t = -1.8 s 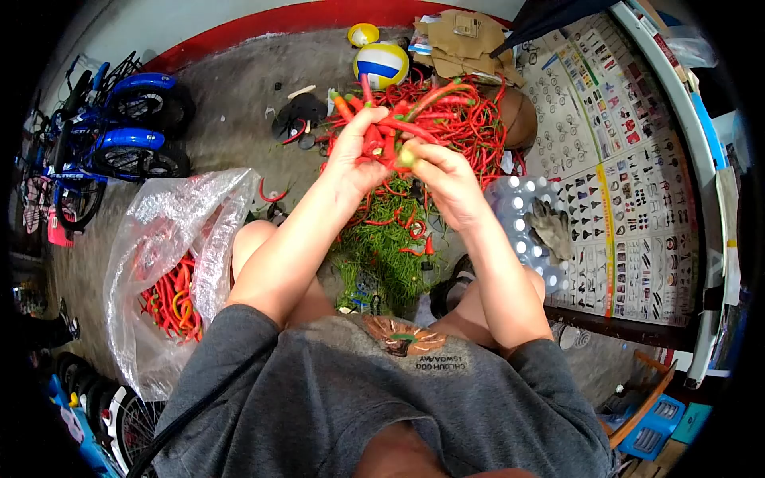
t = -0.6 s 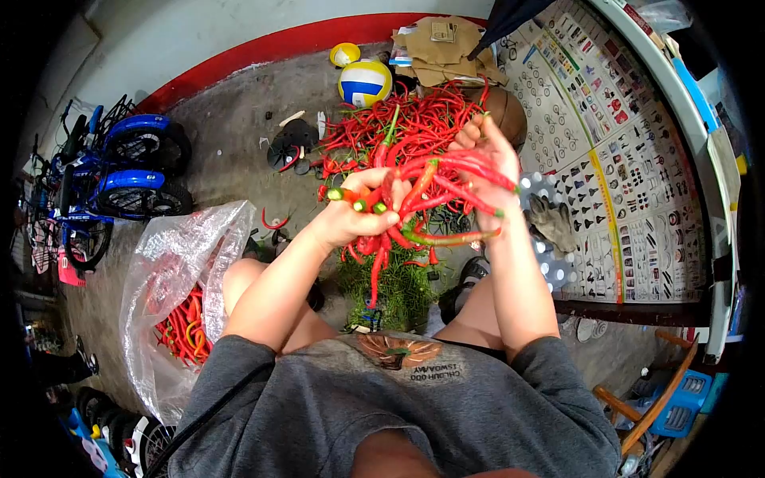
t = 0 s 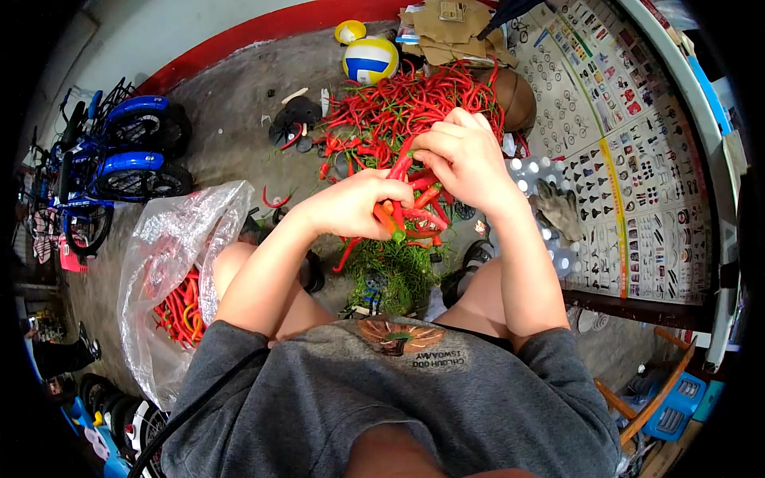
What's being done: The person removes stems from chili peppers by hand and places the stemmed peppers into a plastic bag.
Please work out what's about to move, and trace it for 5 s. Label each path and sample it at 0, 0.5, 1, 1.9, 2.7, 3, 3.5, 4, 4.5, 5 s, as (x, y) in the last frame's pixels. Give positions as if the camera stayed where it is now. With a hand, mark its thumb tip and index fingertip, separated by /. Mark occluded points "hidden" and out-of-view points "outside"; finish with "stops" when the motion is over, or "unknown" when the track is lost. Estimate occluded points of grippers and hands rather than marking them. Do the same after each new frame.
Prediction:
bunch of red chili peppers: (400, 200) (365, 147) (307, 124) (112, 279) hidden hidden hidden hidden hidden hidden
clear plastic bag of chilies: (177, 284) (177, 284) (177, 284) (177, 284) (180, 296) (169, 287) (185, 290) (192, 286) (185, 293) (170, 266)
left hand: (388, 235)/(399, 213) (378, 138)/(373, 133) (298, 105)/(308, 101) (119, 281)/(117, 276) (128, 300)/(128, 285) (109, 278)/(90, 253) (138, 303)/(129, 283) (153, 316)/(153, 306) (135, 315)/(131, 311) (163, 315)/(159, 307)
right hand: (425, 155)/(426, 149) (474, 100)/(463, 103) (425, 132)/(427, 124) (420, 148)/(419, 141) (410, 159)/(408, 151) (409, 161)/(407, 155) (409, 169)/(407, 164) (411, 171)/(408, 165) (410, 173)/(407, 168) (411, 177)/(409, 171)

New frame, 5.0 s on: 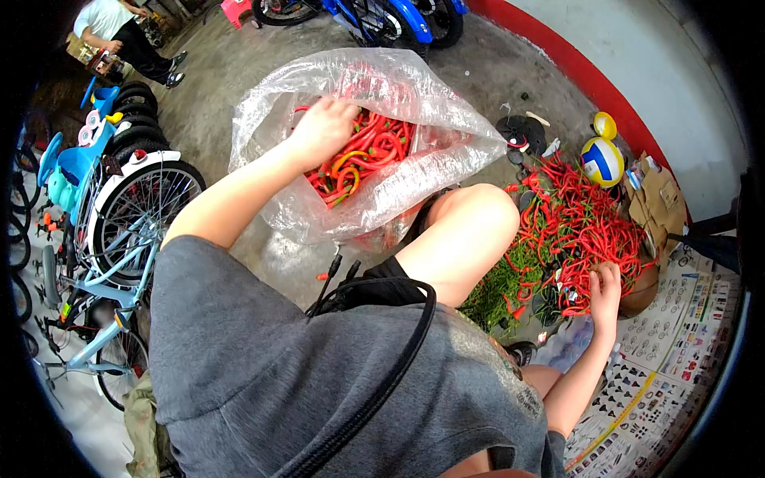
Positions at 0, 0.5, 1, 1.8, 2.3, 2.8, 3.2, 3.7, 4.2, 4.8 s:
bunch of red chili peppers: hidden hidden hidden (527, 236) (556, 229) (635, 271) (612, 226) (490, 210) (528, 193) (509, 202)
left hand: (340, 132)/(343, 123) (348, 126)/(352, 120) (609, 237)/(602, 236) (510, 263)/(513, 259) (552, 243)/(549, 242) (632, 282)/(632, 281) (612, 232)/(612, 236) (484, 209)/(484, 204) (534, 199)/(531, 198) (507, 209)/(504, 206)
right hand: (595, 275)/(597, 271) (596, 277)/(599, 272) (614, 311)/(618, 307) (601, 351)/(610, 339) (601, 343)/(611, 331) (614, 297)/(609, 306) (596, 269)/(589, 268) (523, 252)/(522, 250) (527, 216)/(521, 219) (516, 221)/(518, 220)

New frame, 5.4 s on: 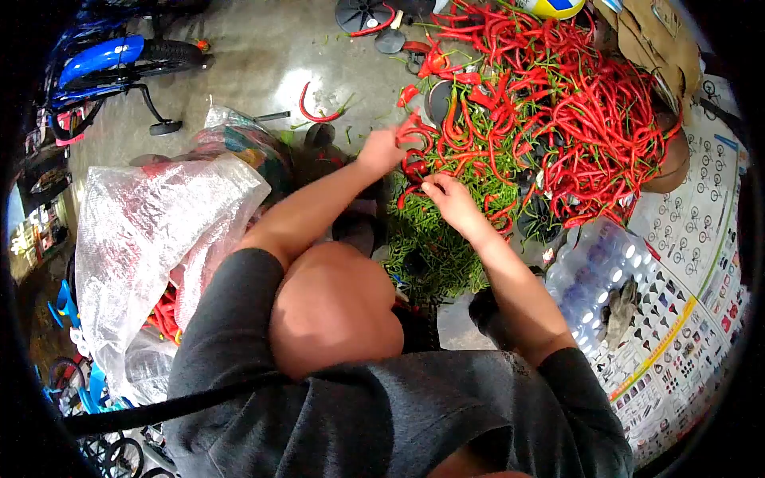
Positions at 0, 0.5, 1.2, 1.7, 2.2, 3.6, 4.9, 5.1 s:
bunch of red chili peppers: (409, 131) (422, 141) (345, 96) (426, 118) (450, 199) (351, 155) (422, 150) (439, 137)
left hand: (404, 149)/(399, 139) (438, 156)/(431, 158) (345, 110)/(338, 102) (438, 144)/(436, 134) (446, 193)/(453, 185) (331, 154)/(332, 154) (446, 159)/(443, 162) (454, 162)/(451, 153)
right hand: (423, 186)/(425, 183) (431, 180)/(432, 181) (447, 191)/(445, 169) (462, 150)/(461, 143) (464, 173)/(458, 177) (465, 194)/(462, 186) (442, 181)/(445, 181) (452, 176)/(445, 189)

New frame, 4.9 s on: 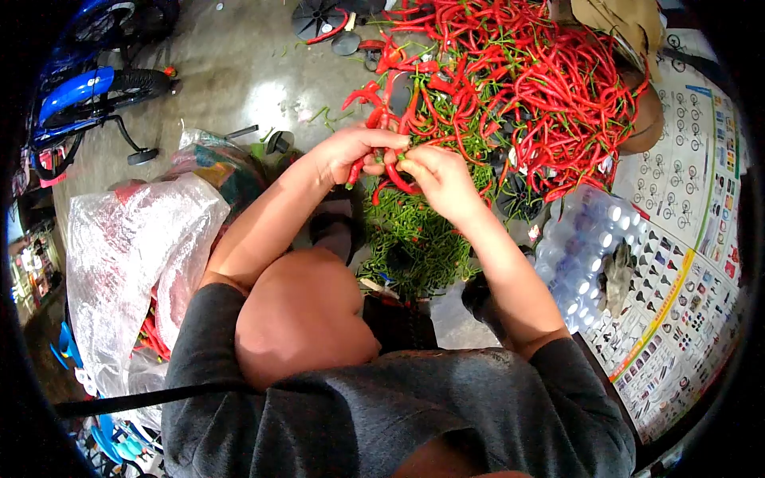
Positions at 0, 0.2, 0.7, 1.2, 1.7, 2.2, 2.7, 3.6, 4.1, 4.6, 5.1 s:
bunch of red chili peppers: (380, 137) (395, 123) (369, 122) (402, 136) (393, 135) (428, 158) (388, 123) (422, 150) (369, 108) (388, 128) (390, 134)
left hand: (405, 142)/(403, 147) (414, 145)/(411, 137) (395, 120)/(391, 135) (426, 149)/(423, 149) (408, 136)/(414, 144) (425, 189)/(421, 179) (412, 135)/(403, 127) (423, 178)/(423, 158) (398, 115)/(387, 113) (403, 124)/(403, 133) (407, 128)/(405, 127)
right hand: (404, 166)/(409, 166) (414, 159)/(408, 173) (477, 150)/(479, 140) (425, 183)/(434, 179) (435, 168)/(432, 164) (452, 136)/(455, 153) (452, 139)/(452, 121) (453, 145)/(446, 153) (428, 105)/(425, 96) (414, 168)/(415, 156) (432, 152)/(427, 147)

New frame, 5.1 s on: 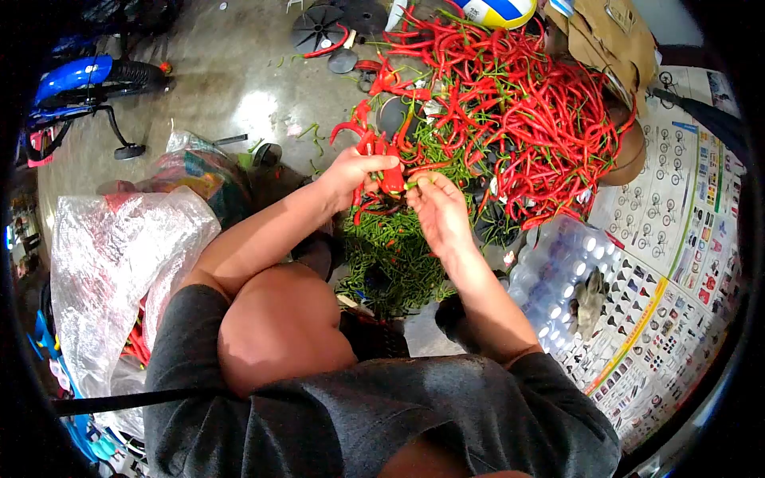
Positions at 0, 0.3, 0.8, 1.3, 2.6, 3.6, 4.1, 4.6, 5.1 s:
bunch of red chili peppers: (380, 161) (363, 147) (379, 169) (396, 190) (380, 181) (336, 138) (374, 187) (356, 169) (355, 168)
left hand: (397, 158)/(395, 155) (379, 147)/(378, 148) (391, 169)/(395, 164) (389, 209)/(384, 194) (395, 189)/(400, 173) (356, 140)/(350, 133) (387, 184)/(397, 186) (372, 167)/(374, 157) (368, 172)/(375, 164)
right hand: (419, 183)/(415, 178) (402, 148)/(411, 134) (395, 200)/(400, 191) (422, 192)/(420, 196) (395, 211)/(403, 203) (403, 177)/(401, 166) (410, 212)/(407, 204) (418, 172)/(422, 171) (446, 146)/(440, 144)

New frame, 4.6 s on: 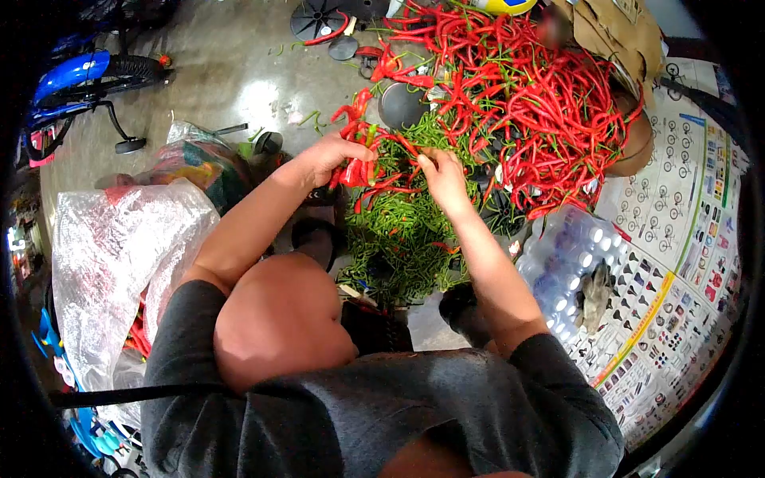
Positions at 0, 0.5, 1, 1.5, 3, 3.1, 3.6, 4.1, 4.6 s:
clear plastic bag of chilies: (123, 277) (123, 277) (123, 277) (123, 277) (123, 277) (123, 277) (123, 277) (123, 277) (154, 276)
bunch of red chili peppers: (356, 155) (356, 155) (429, 165) (585, 426) (582, 395) (590, 411) hidden (125, 360) (91, 303)
left hand: (373, 153)/(375, 143) (368, 158)/(376, 150) (456, 171)/(473, 137) (612, 439)/(636, 385) (577, 401)/(595, 388) (588, 416)/(607, 399) unknown
right hand: (420, 158)/(425, 157) (449, 132)/(443, 129) (487, 172)/(484, 182) (566, 402)/(564, 381) (611, 415)/(615, 404) (625, 415)/(630, 409) (644, 314)/(648, 286) (605, 343)/(612, 323) (603, 348)/(611, 333)

